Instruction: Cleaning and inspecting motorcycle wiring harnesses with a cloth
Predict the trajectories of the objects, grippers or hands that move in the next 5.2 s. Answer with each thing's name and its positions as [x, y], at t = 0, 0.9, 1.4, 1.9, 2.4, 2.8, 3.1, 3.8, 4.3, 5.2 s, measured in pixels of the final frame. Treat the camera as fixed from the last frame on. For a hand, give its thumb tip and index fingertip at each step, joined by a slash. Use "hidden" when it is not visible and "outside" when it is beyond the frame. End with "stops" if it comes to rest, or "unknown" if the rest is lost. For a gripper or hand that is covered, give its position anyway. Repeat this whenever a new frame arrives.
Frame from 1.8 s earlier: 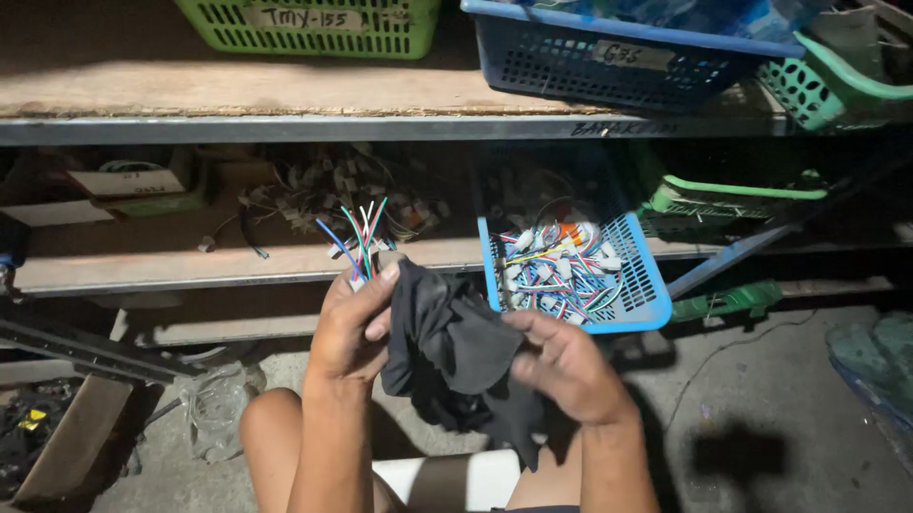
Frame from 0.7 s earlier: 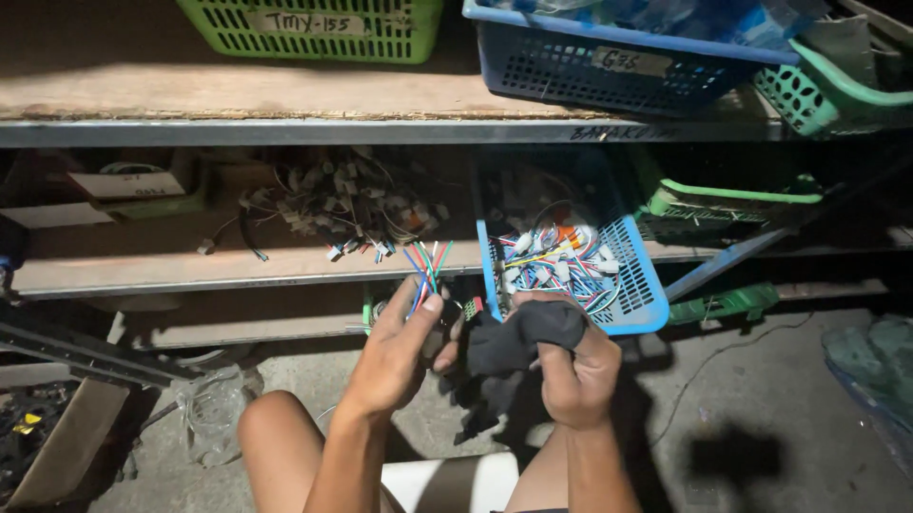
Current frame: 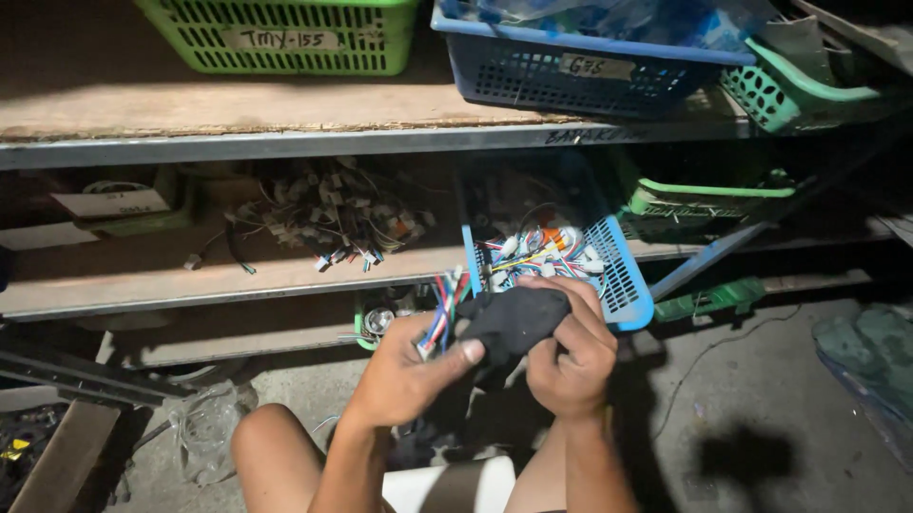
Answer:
black cloth: [496, 342] [477, 365] [493, 368] [498, 381] [516, 375] [497, 367] [514, 360] [508, 387] [505, 365] [558, 354]
bunch of red, blue and green wire harnesses: [442, 316] [451, 302] [452, 297] [484, 329] [454, 312] [481, 330] [475, 337] [443, 304] [476, 332] [521, 291]
left hand: [472, 352]/[458, 365] [455, 335]/[477, 293] [444, 314]/[461, 293] [491, 358]/[494, 335] [444, 322]/[466, 315] [482, 349]/[484, 358] [471, 359]/[472, 366] [453, 335]/[448, 326] [480, 367]/[475, 345] [555, 324]/[540, 290]
right hand: [534, 332]/[519, 303] [481, 348]/[471, 326] [519, 342]/[509, 326] [515, 343]/[506, 330] [546, 344]/[540, 337] [497, 339]/[499, 328] [527, 319]/[525, 312] [528, 386]/[529, 363] [514, 342]/[513, 324] [584, 301]/[580, 297]

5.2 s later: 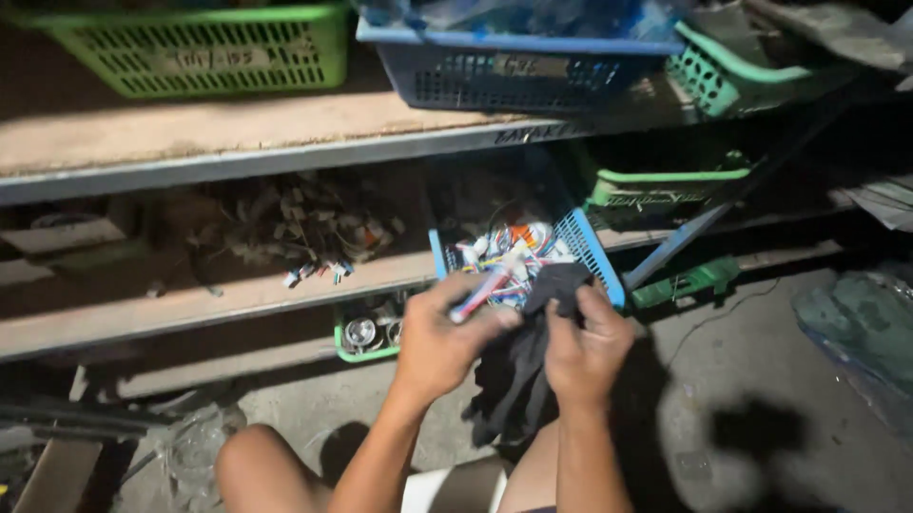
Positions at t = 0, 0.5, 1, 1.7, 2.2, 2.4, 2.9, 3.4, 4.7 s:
black cloth: [525, 349] [477, 345] [477, 349] [470, 372] [477, 376] [481, 380] [520, 349] [479, 360] [472, 364]
bunch of red, blue and green wire harnesses: [485, 289] [435, 298] [408, 275] [455, 313] [468, 314] [471, 319] [422, 329] [433, 288] [464, 282]
left hand: [520, 320]/[503, 287] [460, 315]/[451, 329] [406, 309]/[424, 282] [452, 342]/[449, 283] [453, 349]/[452, 331] [459, 356]/[456, 338] [418, 355]/[413, 336] [423, 325]/[402, 319] [433, 376]/[431, 311]
right hand: [547, 295]/[543, 292] [507, 307]/[503, 320] [513, 332]/[520, 317] [486, 352]/[486, 313] [495, 347]/[487, 330] [499, 343]/[493, 329] [604, 295]/[605, 265] [479, 355]/[488, 336] [495, 366]/[490, 319]

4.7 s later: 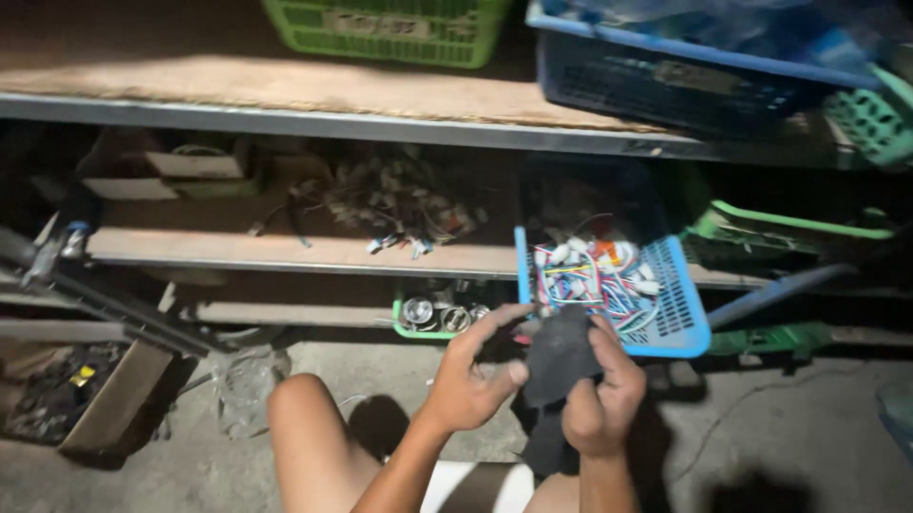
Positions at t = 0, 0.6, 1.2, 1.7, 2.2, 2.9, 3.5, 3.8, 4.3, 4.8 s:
black cloth: [556, 370] [439, 332] [420, 321] [410, 325] [409, 328] [400, 320] [403, 322] [410, 314] [434, 307] [421, 321]
bunch of wire harnesses with yellow wires: hidden hidden hidden hidden hidden hidden hidden hidden [383, 234] [402, 256]
left hand: [525, 373]/[531, 310] [396, 318]/[408, 315] [384, 259]/[371, 245] [372, 278]/[361, 268] [372, 264]/[356, 257] [379, 241]/[367, 243] [387, 227]/[375, 227] [420, 235]/[419, 243] [385, 242]/[382, 223] [397, 277]/[394, 253]
right hand: [580, 379]/[583, 330] [461, 321]/[473, 316] [426, 282]/[440, 299] [416, 292]/[424, 297] [420, 301]/[423, 300] [414, 290]/[418, 291] [415, 289]/[422, 293] [430, 292]/[429, 282] [453, 268]/[444, 270] [441, 251]/[424, 253]

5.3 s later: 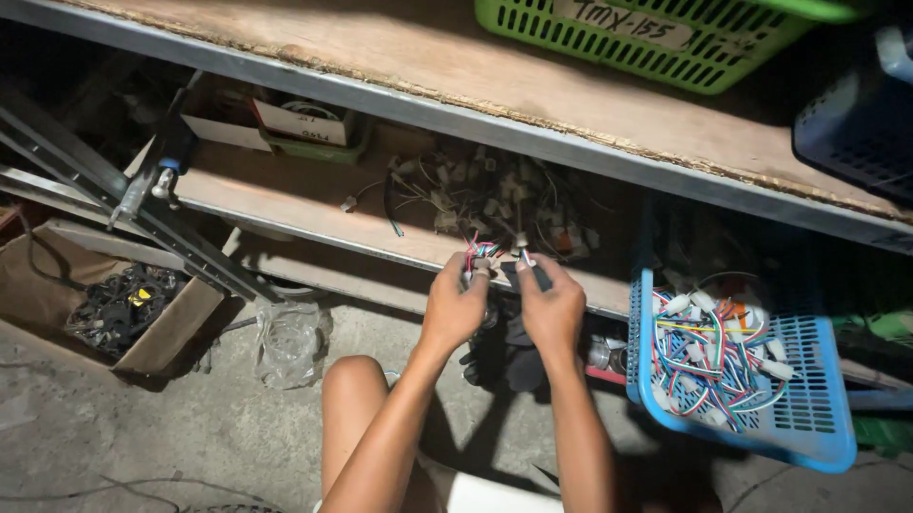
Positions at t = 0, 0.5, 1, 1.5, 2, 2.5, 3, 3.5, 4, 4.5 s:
black cloth: [506, 342] [510, 359] [519, 346] [509, 375] [515, 344] [511, 383] [481, 341] [490, 370] [506, 353] [513, 375]
bunch of wire harnesses with yellow wires: [479, 261] [494, 259] [474, 247] [491, 265] [476, 258] [485, 266] [421, 260] [455, 265] [463, 243] [460, 242]
blue wire harness with white connector: hidden hidden hidden hidden hidden hidden [476, 253] [489, 260] [504, 262] [519, 270]
left hand: [485, 273]/[487, 268] [517, 273]/[516, 273] [491, 253]/[493, 265] [503, 284]/[507, 290] [483, 280]/[492, 279] [501, 285]/[502, 293] [440, 279]/[450, 294] [479, 272]/[478, 288] [487, 245]/[480, 260] [490, 243]/[486, 249]
right hand: [523, 269]/[529, 256] [512, 295]/[513, 280] [532, 259]/[536, 260] [520, 307]/[517, 296] [521, 261]/[530, 262] [524, 299]/[518, 294] [460, 256]/[475, 261] [497, 281]/[501, 281] [513, 287]/[514, 285] [544, 291]/[538, 289]

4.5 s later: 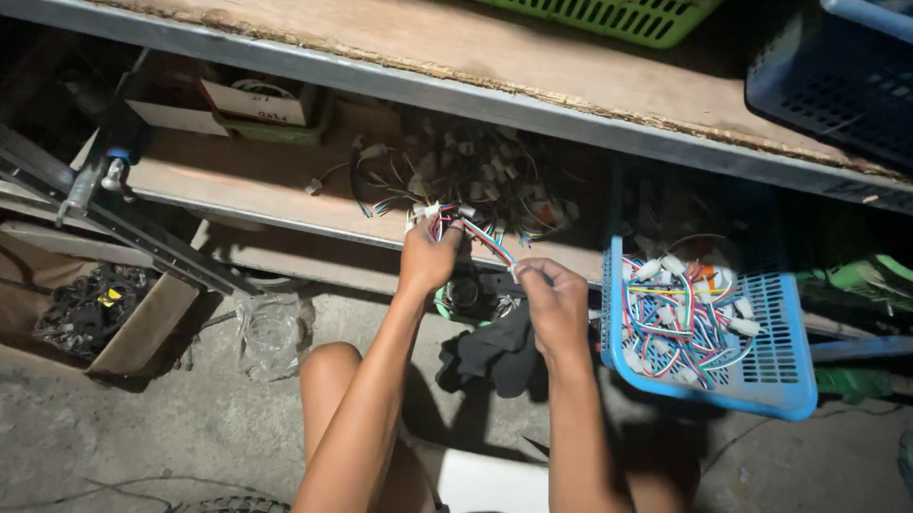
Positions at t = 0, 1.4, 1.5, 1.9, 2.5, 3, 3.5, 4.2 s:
black cloth: [492, 353] [459, 376] [459, 378] [466, 369] [453, 333] [471, 342] [515, 393] [525, 439]
bunch of wire harnesses with yellow wires: [432, 224] [396, 227] [398, 230] [409, 240] [397, 273] [412, 311] [473, 331] [519, 351]
blue wire harness with white connector: [492, 248] [475, 261] [483, 262] [495, 261] stops
left hand: [462, 223]/[459, 229] [412, 245]/[393, 247] [413, 255]/[396, 253] [421, 269]/[414, 277] [412, 302]/[400, 310] [422, 330]/[411, 343] [482, 354]/[471, 368] [526, 390]/[535, 378]
right hand: [518, 267]/[512, 266] [470, 307]/[467, 309] [474, 311]/[470, 309] [456, 287]/[456, 278] [460, 271]/[448, 244] [475, 309]/[462, 277] [536, 357]/[526, 335] [528, 449]/[503, 413]

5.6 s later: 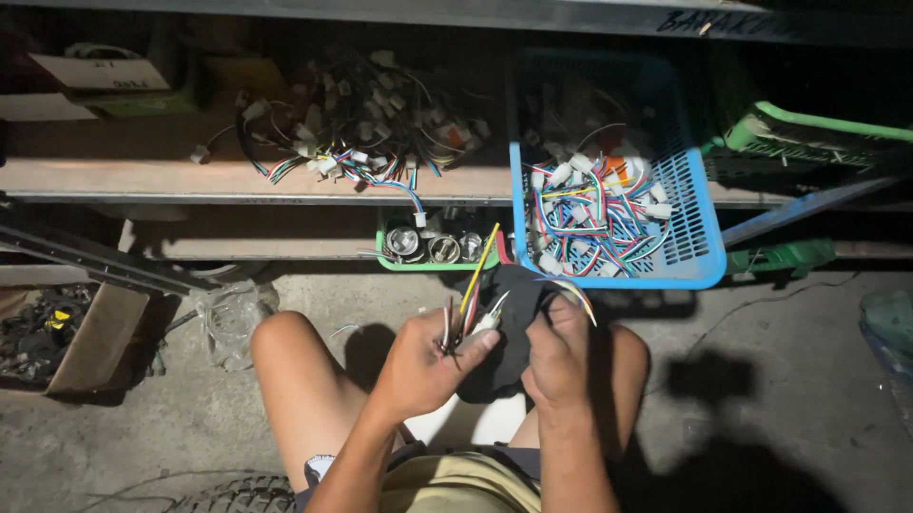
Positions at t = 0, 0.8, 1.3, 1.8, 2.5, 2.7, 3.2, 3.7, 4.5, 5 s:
black cloth: [506, 335] [508, 348] [514, 346] [522, 320] [553, 290] [540, 305] [515, 333] [511, 315] [520, 333] [721, 308]
bunch of wire harnesses with yellow wires: [481, 306] [482, 303] [489, 308] [495, 299] [489, 314] [443, 299] [483, 297] [478, 303] [481, 301] [491, 285]
left hand: [487, 344]/[473, 350] [487, 344]/[487, 340] [490, 345]/[472, 357] [495, 336]/[500, 332] [484, 351]/[481, 345] [449, 334]/[449, 322] [497, 326]/[483, 306] [492, 322]/[483, 302] [491, 329]/[477, 315] [522, 313]/[505, 291]
right hand: [520, 306]/[511, 287] [517, 328]/[510, 292] [517, 327]/[511, 323] [538, 306]/[523, 303] [625, 267]/[608, 245] [609, 265]/[595, 243] [539, 297]/[526, 279] [519, 317]/[514, 296] [530, 302]/[525, 282] [730, 288]/[708, 267]

